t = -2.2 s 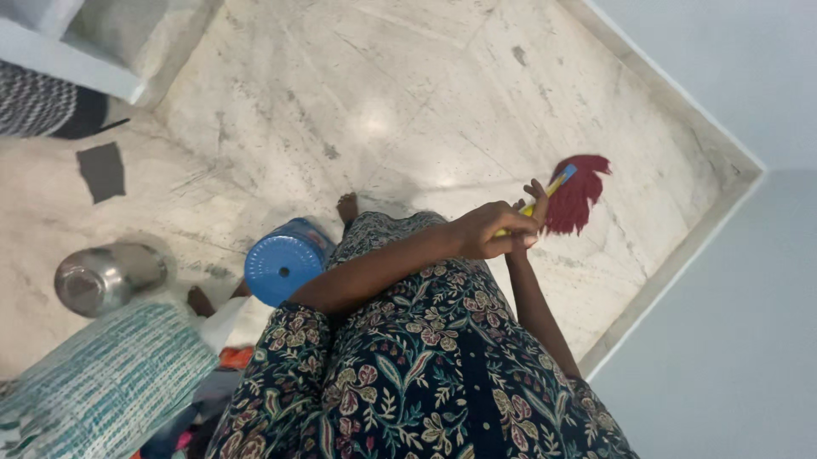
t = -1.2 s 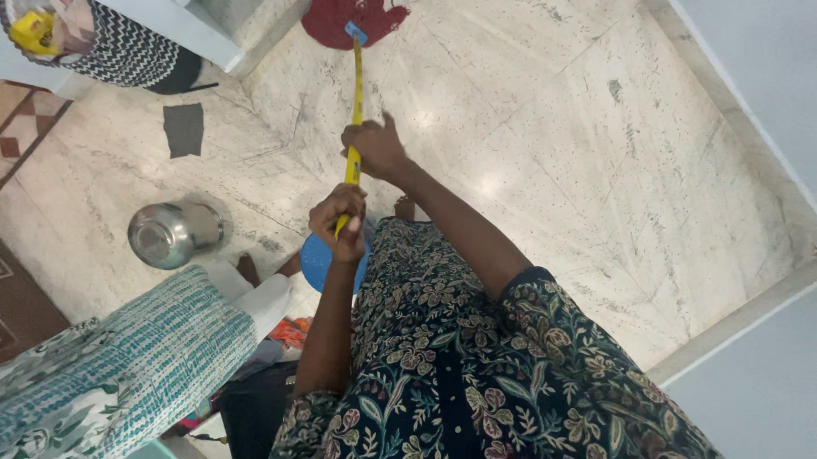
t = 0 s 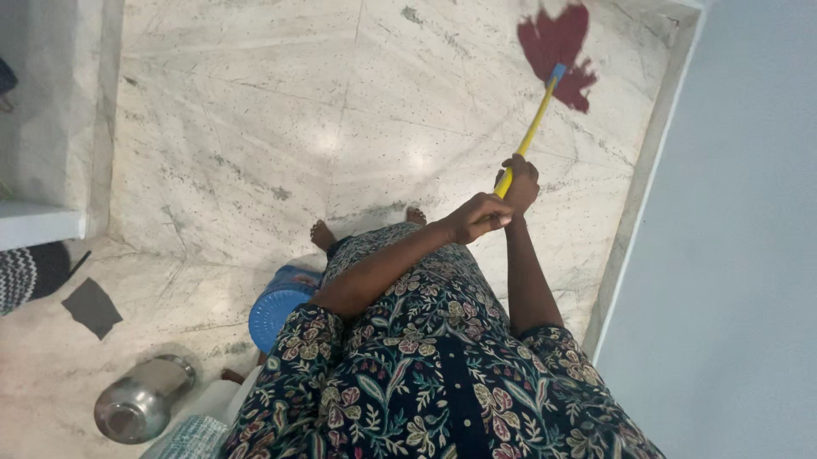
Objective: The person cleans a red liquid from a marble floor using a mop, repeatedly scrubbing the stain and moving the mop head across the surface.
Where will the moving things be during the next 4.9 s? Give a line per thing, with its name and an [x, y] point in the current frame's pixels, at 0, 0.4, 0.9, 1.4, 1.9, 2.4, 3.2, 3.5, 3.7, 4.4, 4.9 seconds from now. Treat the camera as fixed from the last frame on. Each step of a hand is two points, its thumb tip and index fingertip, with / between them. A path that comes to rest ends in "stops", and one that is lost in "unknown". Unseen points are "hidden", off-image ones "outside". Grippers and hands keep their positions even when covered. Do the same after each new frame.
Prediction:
red string mop with yellow handle: [549, 92] [541, 168] [377, 118] [169, 101] [191, 133] [411, 145] [376, 119] [235, 109] [202, 102] [469, 56] [557, 173]
left hand: [509, 221]/[494, 224] [479, 204]/[482, 216] [294, 181]/[314, 210] [230, 227]/[245, 217] [254, 296]/[252, 273] [386, 246]/[383, 243] [304, 219]/[310, 217] [238, 243]/[236, 241] [251, 229]/[244, 226] [457, 143]/[456, 136] [496, 178]/[499, 178]
right hand: [503, 174]/[510, 160] [489, 183]/[491, 173] [351, 158]/[348, 154] [247, 173]/[244, 172] [272, 192]/[273, 190] [412, 188]/[419, 184] [348, 182]/[346, 168] [264, 190]/[260, 181] [259, 176]/[255, 173] [451, 106]/[450, 102] [505, 168]/[514, 165]

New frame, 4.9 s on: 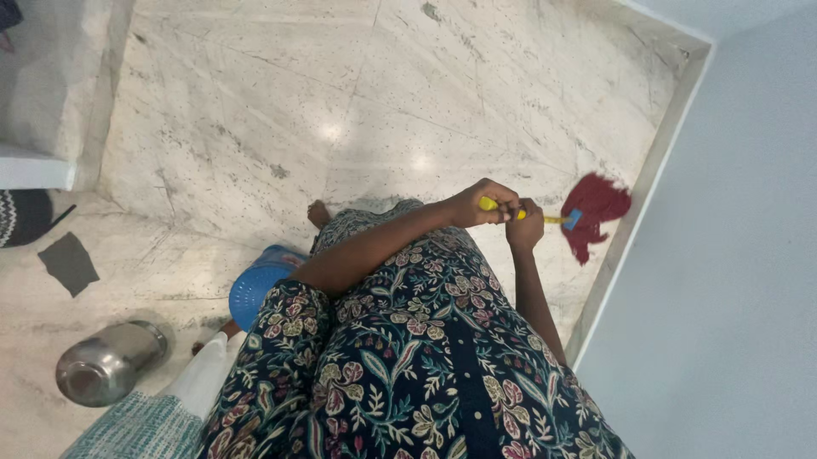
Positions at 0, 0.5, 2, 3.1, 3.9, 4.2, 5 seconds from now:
red string mop with yellow handle: [562, 219] [443, 190] [317, 63] [319, 65] [309, 81] [303, 89] outside
left hand: [508, 219]/[510, 219] [346, 142]/[365, 152] [256, 225]/[267, 218] [314, 175]/[302, 184] [328, 232]/[308, 239] [330, 250]/[314, 249] [403, 153]/[394, 159]
right hand: [510, 203]/[518, 202] [392, 173]/[394, 168] [297, 159]/[299, 153] [329, 128]/[320, 116] [317, 183]/[312, 160] [328, 175]/[320, 161] [375, 116]/[377, 103]

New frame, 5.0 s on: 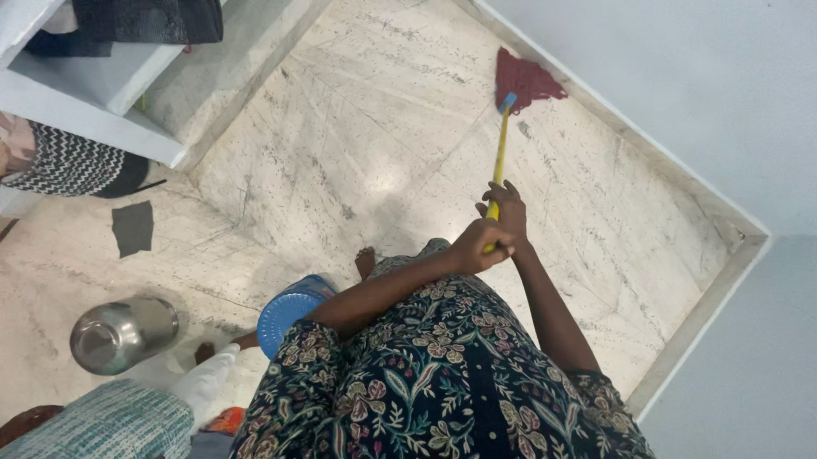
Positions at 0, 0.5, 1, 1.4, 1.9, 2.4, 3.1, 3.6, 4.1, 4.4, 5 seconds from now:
red string mop with yellow handle: [506, 119] [466, 182] [499, 151] [524, 128] [492, 184] [545, 131] [477, 180] [440, 189] [554, 138] [553, 147] [410, 170]
left hand: [511, 251]/[501, 253] [511, 348]/[475, 325] [518, 268]/[497, 261] [517, 259]/[498, 255] [513, 351]/[475, 324] [519, 263]/[504, 256] [407, 249]/[406, 248] [371, 254]/[369, 254] [502, 201]/[496, 202] [489, 216]/[483, 218] [325, 259]/[325, 259]
right hand: [480, 207]/[486, 197] [447, 240]/[453, 245] [475, 201]/[480, 206] [486, 207]/[486, 198] [458, 239]/[458, 239] [501, 210]/[504, 200] [419, 233]/[411, 210] [402, 236]/[393, 209] [500, 192]/[504, 172] [492, 208]/[496, 184] [367, 223]/[357, 198]

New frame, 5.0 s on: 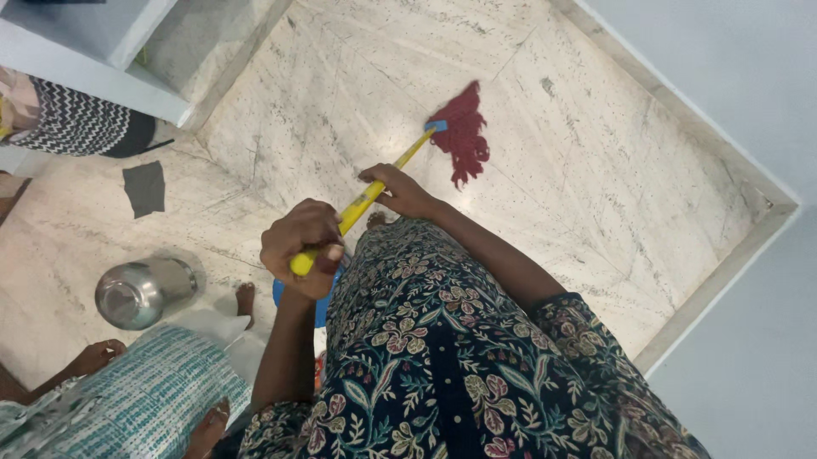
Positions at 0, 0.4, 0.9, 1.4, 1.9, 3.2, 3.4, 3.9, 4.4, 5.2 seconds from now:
red string mop with yellow handle: [423, 139] [448, 149] [608, 132] [617, 192] [492, 143] [678, 183] [679, 225] [595, 216] [425, 127] [464, 167]
left hand: [331, 241]/[331, 240] [365, 229]/[356, 225] [573, 226]/[558, 222] [498, 197]/[496, 211] [365, 208]/[374, 215] [621, 244]/[598, 240] [612, 246]/[591, 246] [561, 181]/[541, 198] [358, 214]/[357, 217] [401, 213]/[384, 213]
right hand: [374, 195]/[363, 168] [396, 196]/[390, 185] [543, 175]/[548, 164] [507, 209]/[530, 182] [402, 198]/[403, 153] [594, 215]/[605, 203] [582, 237]/[601, 223] [526, 213]/[543, 184] [387, 191]/[380, 159] [432, 203]/[435, 186]

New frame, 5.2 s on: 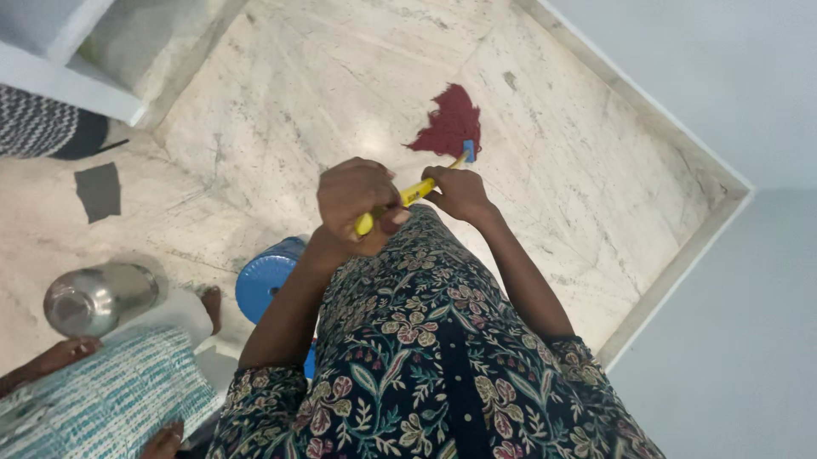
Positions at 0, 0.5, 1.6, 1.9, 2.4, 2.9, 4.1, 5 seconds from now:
red string mop with yellow handle: [461, 161] [660, 219] [455, 112] [411, 96] [515, 139] [561, 187] [311, 12] [426, 104]
left hand: [412, 205]/[394, 205] [612, 270]/[606, 262] [455, 239]/[447, 233] [443, 256]/[436, 245] [472, 238]/[467, 228] [507, 252]/[503, 247] [382, 142]/[375, 117] [480, 226]/[480, 226]
right hand: [424, 198]/[426, 182] [579, 234]/[595, 224] [413, 179]/[411, 161] [394, 175]/[399, 168] [452, 185]/[464, 185] [496, 217]/[505, 212] [391, 138]/[392, 130] [559, 342]/[525, 336]

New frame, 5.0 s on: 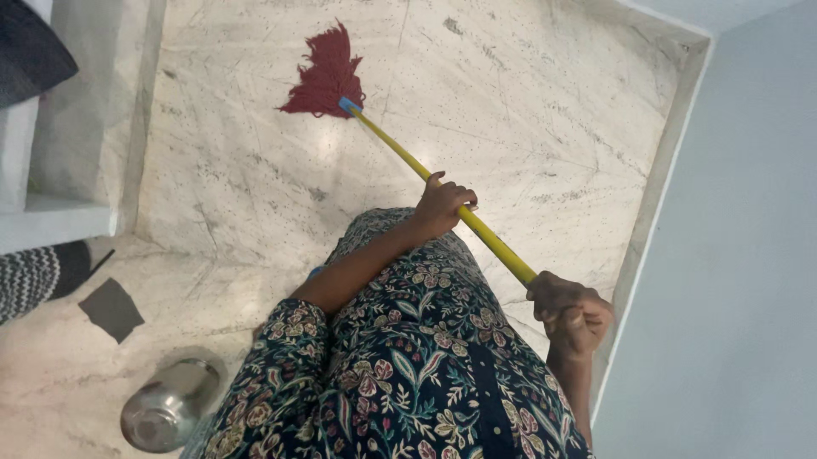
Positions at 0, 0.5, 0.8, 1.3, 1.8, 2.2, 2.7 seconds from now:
red string mop with yellow handle: [368, 122] [334, 100] [303, 72] [328, 135] [309, 100] [279, 69] [351, 158]
left hand: [472, 208]/[471, 207] [403, 169]/[397, 164] [399, 163]/[384, 146] [463, 228]/[459, 221] [423, 187]/[409, 182] [391, 159]/[377, 137] [439, 227]/[440, 212]
right hand: [581, 314]/[549, 314] [404, 267]/[404, 271] [397, 227]/[390, 225] [521, 329]/[522, 308] [426, 272]/[423, 273] [389, 221]/[386, 217] [585, 346]/[580, 343]

